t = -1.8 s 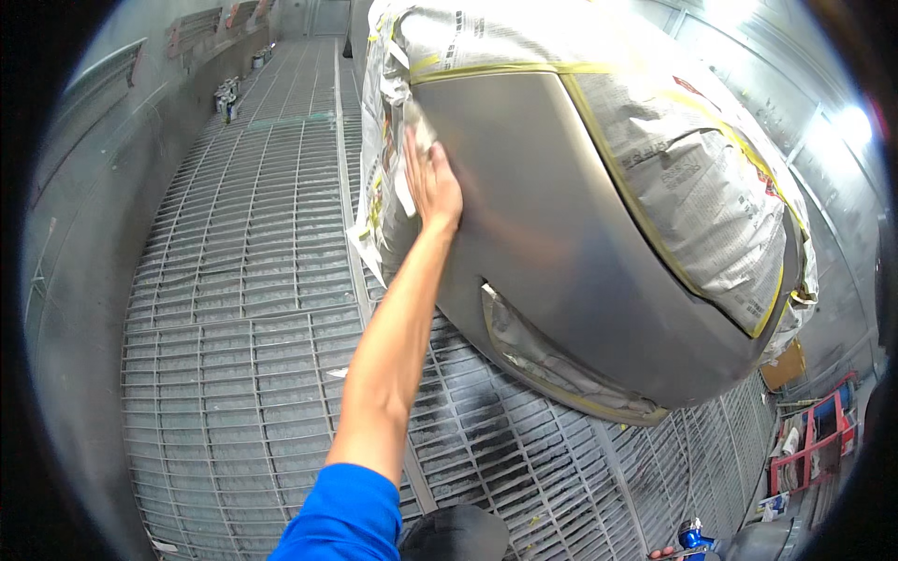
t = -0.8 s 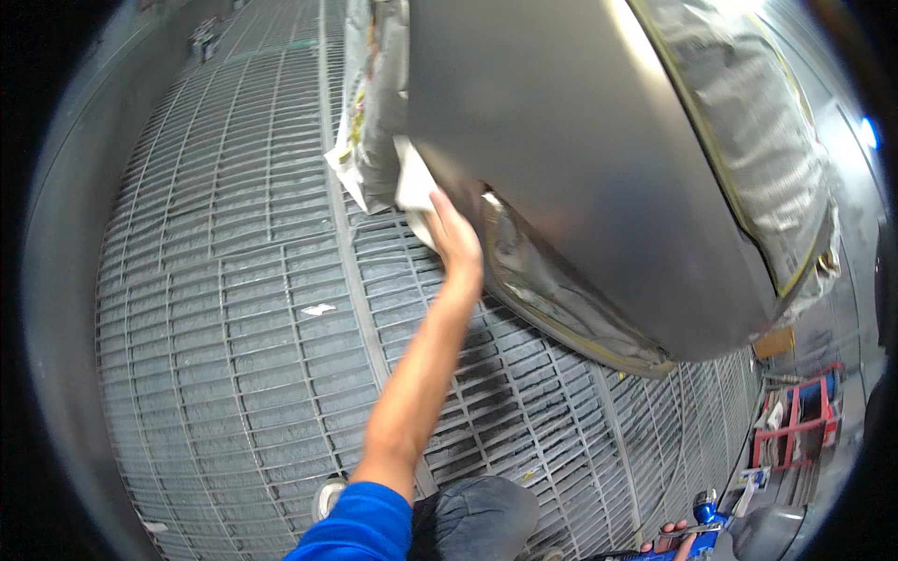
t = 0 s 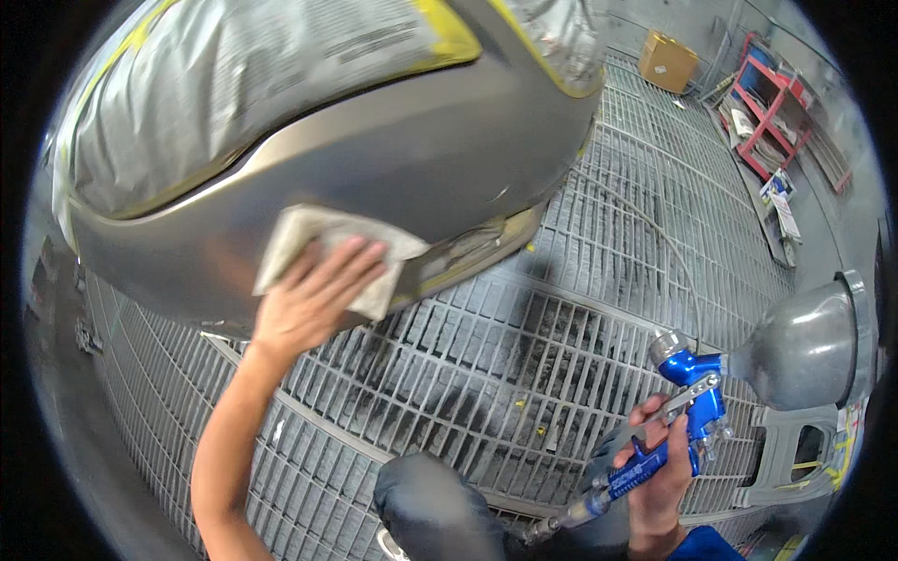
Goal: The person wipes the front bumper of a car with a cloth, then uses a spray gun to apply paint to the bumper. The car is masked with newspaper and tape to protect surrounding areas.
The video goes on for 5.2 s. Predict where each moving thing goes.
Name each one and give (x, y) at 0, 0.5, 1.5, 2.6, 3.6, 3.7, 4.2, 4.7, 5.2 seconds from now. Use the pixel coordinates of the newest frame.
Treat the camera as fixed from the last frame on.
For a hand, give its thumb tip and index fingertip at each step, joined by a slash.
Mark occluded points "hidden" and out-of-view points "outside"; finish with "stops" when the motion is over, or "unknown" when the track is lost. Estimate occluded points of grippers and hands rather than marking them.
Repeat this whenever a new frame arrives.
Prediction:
white wiping cloth: (341, 255) (531, 184) (356, 327) (369, 380) (430, 469) (433, 485) hidden hidden (779, 85)
blue spray gun with grey cup: (716, 376) (743, 374) (712, 370) (702, 379) (703, 375) (707, 378) hidden hidden hidden
grey air hose: (671, 252) (671, 252) (671, 252) (671, 252) (671, 252) (671, 252) (786, 238) (729, 172) hidden
left hand: (335, 296)/(382, 258) (515, 229)/(520, 211) (336, 350)/(349, 337) (343, 360)/(298, 340) (428, 418)/(424, 401) (425, 438)/(421, 425) outside unknown
right hand: (684, 412)/(660, 393) (716, 409)/(684, 394) (694, 405)/(670, 384) (677, 397)/(653, 387) (673, 417)/(657, 406) (681, 421)/(664, 409) unknown

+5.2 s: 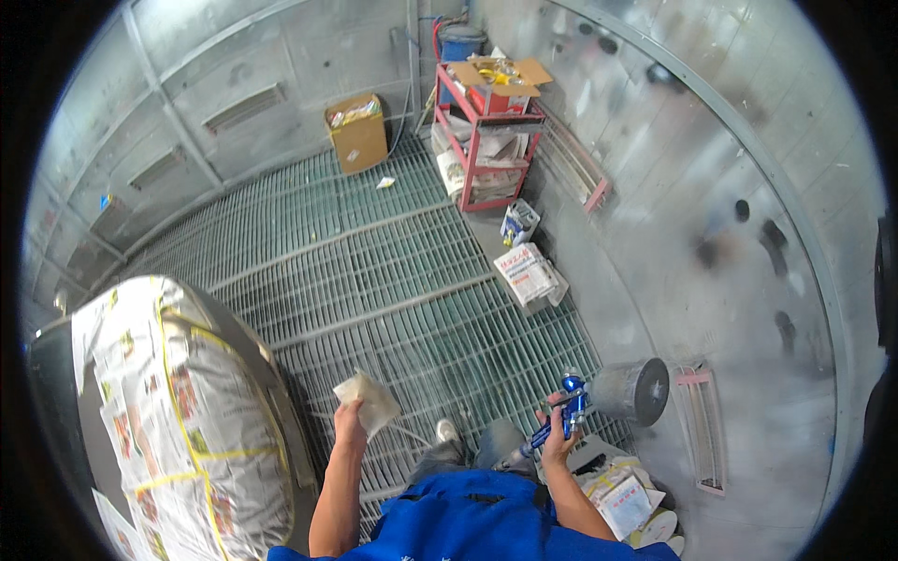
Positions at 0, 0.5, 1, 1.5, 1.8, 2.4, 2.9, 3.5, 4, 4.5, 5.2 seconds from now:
white wiping cloth: (368, 401) (388, 181) (506, 89) hidden hidden hidden hidden hidden hidden hidden hidden
blue spray gun with grey cup: (584, 400) (544, 242) (550, 172) (514, 132) (443, 88) (407, 435) outside outside outside outside outside
grey air hose: hidden hidden hidden hidden (386, 370) (471, 431) (456, 365) (442, 443) (456, 452) (482, 457) (488, 461)
left hand: (359, 399)/(362, 391) (383, 173)/(383, 175) (502, 93)/(498, 91) (476, 95)/(473, 97) (455, 135)/(449, 137) (479, 366)/(464, 365) (505, 400)/(509, 403) outside outside outside outside
right hand: (556, 410)/(560, 398) (521, 248)/(523, 242) (529, 175)/(530, 174) (498, 145)/(496, 144) (440, 110)/(428, 112) (457, 422)/(447, 442) outside outside outside outside outside

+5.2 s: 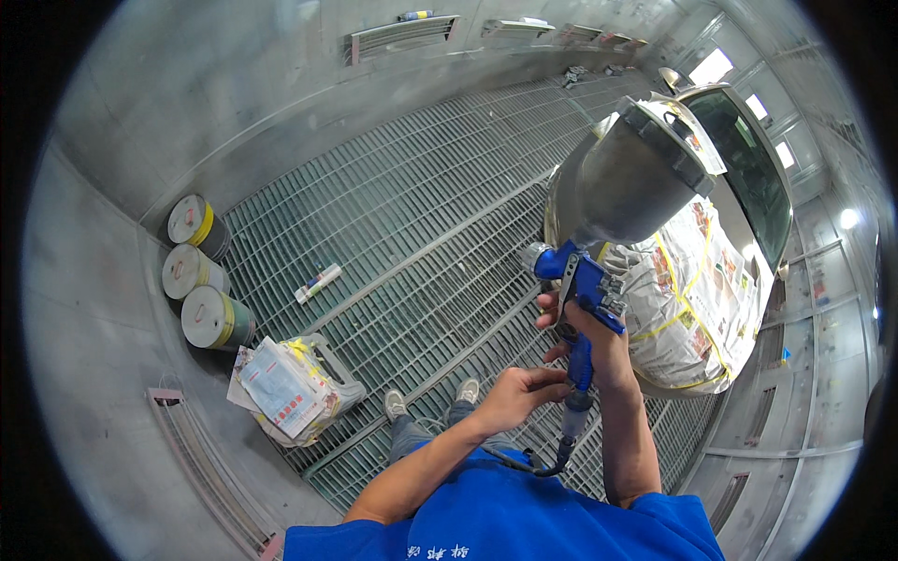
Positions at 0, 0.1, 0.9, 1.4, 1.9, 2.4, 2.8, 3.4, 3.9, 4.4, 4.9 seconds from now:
blue spray gun with grey cup: (589, 258) (587, 262) (543, 262) (555, 264) (558, 261) (568, 264) (561, 265) (525, 232) (493, 210) (514, 185) (503, 188)
grey air hose: (522, 466) (518, 468) (528, 464) (529, 464) (529, 468) (527, 475) (513, 473) (495, 458) (477, 443) (452, 435) (457, 430)
left hand: (565, 394)/(572, 378) (573, 401)/(579, 381) (574, 409)/(567, 391) (576, 411)/(570, 390) (576, 415)/(573, 395) (577, 412)/(579, 388) (577, 413)/(577, 388) (544, 292)/(520, 284) (511, 257)/(479, 279) (506, 329)/(515, 322) (504, 327)/(516, 323)
right hand: (569, 301)/(556, 293) (566, 306)/(551, 295) (590, 310)/(608, 322) (588, 319)/(607, 314) (599, 310)/(614, 325) (556, 308)/(542, 297) (546, 307)/(535, 311) (505, 293)/(547, 233) (478, 263)/(506, 222) (507, 213)/(487, 216) (491, 219)/(480, 236)

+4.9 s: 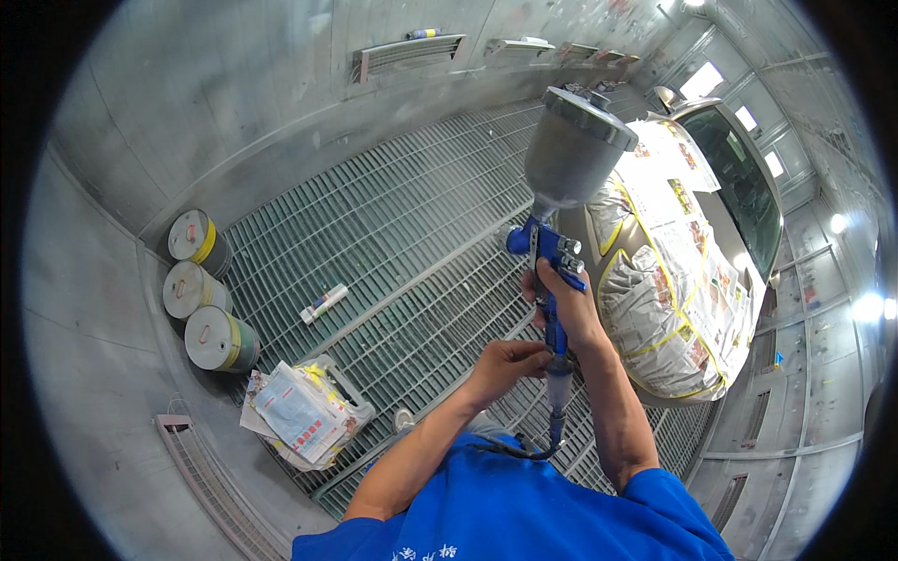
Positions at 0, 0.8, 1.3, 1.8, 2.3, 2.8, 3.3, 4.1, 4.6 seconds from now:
blue spray gun with grey cup: (550, 231) (578, 207) (543, 109) (523, 66) (514, 36) (548, 55) (591, 79) (557, 41) (537, 135)
grey air hose: (512, 452) (498, 374) (614, 231) (609, 170) (575, 99) (591, 85) (577, 39) (531, 111) (550, 135)
left hand: (544, 356)/(552, 351) (571, 261)/(552, 259) (542, 128)/(532, 124) (505, 76)/(506, 86) (510, 48)/(512, 59) (547, 54)/(546, 60) (579, 79)/(572, 94) (524, 114)/(524, 116) (559, 137)/(555, 134)
right hand: (540, 260)/(526, 275) (556, 234)/(576, 210) (524, 132)/(553, 121) (513, 72)/(523, 74) (505, 37)/(511, 41) (532, 47)/(537, 47) (583, 72)/(589, 80) (558, 46)/(557, 56) (537, 129)/(538, 142)

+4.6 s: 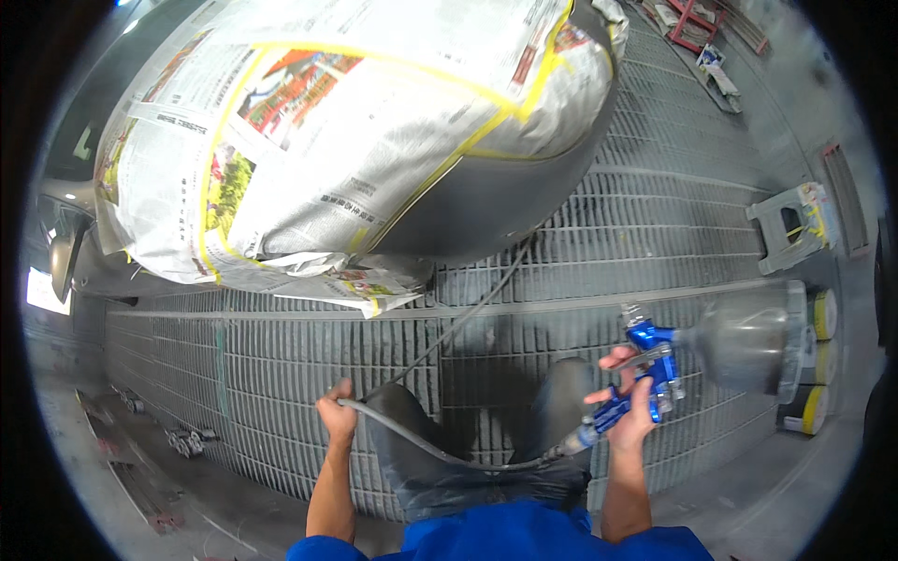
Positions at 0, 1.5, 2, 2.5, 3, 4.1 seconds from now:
blue spray gun with grey cup: (671, 351) (459, 323) (578, 303) (625, 316) (634, 319) (639, 331)
grey air hose: (351, 404) (265, 372) (297, 362) (446, 386) (481, 402) (481, 402)
left hand: (346, 384)/(347, 398) (255, 357)/(256, 380) (299, 343)/(290, 362) (314, 373)/(314, 392) (479, 389)/(468, 377) (382, 360)/(363, 341)
right hand: (648, 378)/(629, 346) (437, 326)/(432, 328) (557, 308)/(561, 296) (601, 320)/(611, 302) (613, 326)/(617, 305) (616, 336)/(619, 315)

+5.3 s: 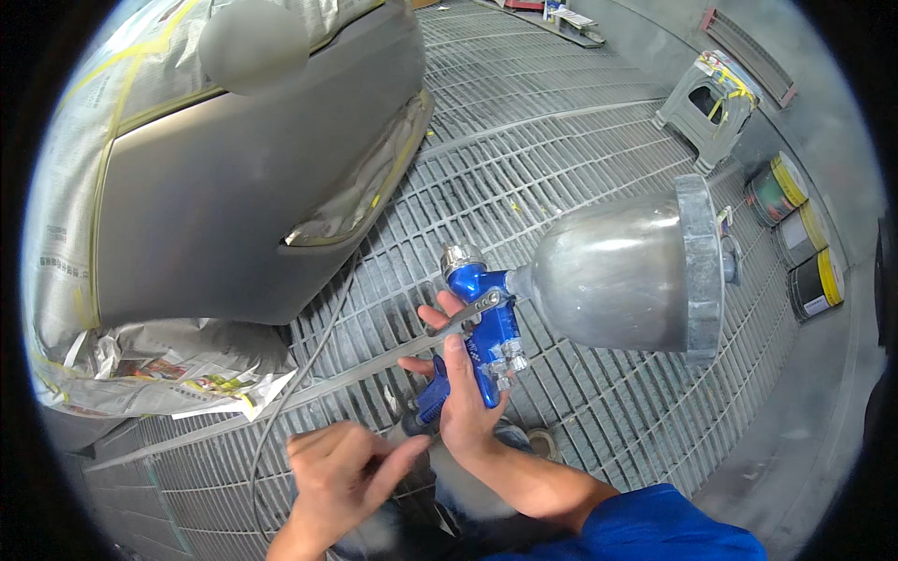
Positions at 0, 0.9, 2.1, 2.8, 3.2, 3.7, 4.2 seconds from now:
blue spray gun with grey cup: (519, 302) (486, 269) (490, 305) (463, 320) (456, 309) (447, 270) (385, 346)
grey air hose: (264, 442) (264, 442) (290, 525) (280, 517) (284, 512) (286, 507) (294, 510)
left hand: (414, 448)/(375, 463) (485, 329)/(482, 333) (293, 516)/(285, 537) (286, 507)/(276, 528) (286, 511)/(278, 525) (292, 509)/(289, 523) (302, 512)/(298, 523)
right hand: (452, 335)/(456, 296) (467, 301)/(446, 279) (489, 325)/(473, 317) (456, 344)/(439, 339) (448, 330)/(432, 327) (431, 296)/(422, 291) (379, 377)/(375, 379)

